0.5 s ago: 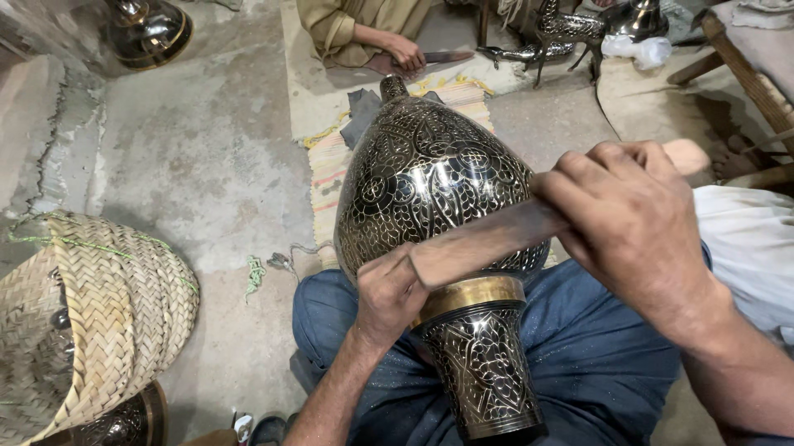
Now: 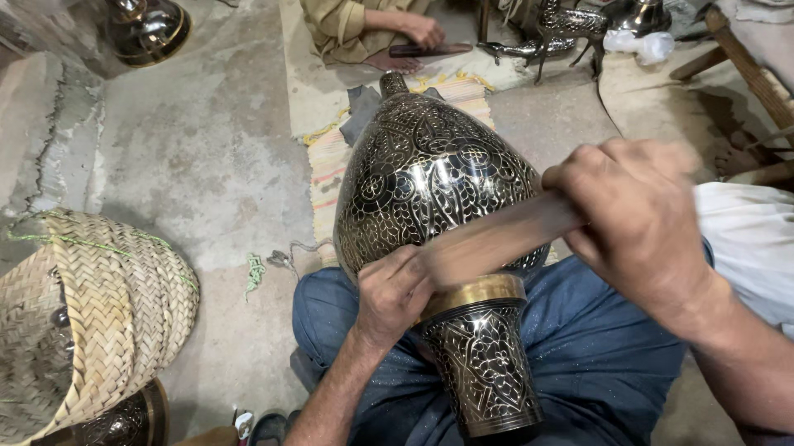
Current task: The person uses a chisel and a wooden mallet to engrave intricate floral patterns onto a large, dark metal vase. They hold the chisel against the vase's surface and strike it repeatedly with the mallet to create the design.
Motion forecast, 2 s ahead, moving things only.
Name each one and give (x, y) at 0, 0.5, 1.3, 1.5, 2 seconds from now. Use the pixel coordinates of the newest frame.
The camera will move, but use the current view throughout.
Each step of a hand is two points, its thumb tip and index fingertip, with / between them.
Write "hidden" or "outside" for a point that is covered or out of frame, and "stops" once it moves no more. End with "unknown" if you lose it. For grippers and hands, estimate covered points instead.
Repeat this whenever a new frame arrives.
flat wooden mallet: (552, 213) (546, 215) (549, 216) (555, 208) (612, 177)
left hand: (436, 264)/(432, 252) (436, 263)/(433, 245) (439, 260)/(439, 242) stops
right hand: (554, 202)/(555, 181) (547, 205)/(547, 181) (545, 199)/(548, 179) (543, 208)/(546, 174) (536, 196)/(550, 180)

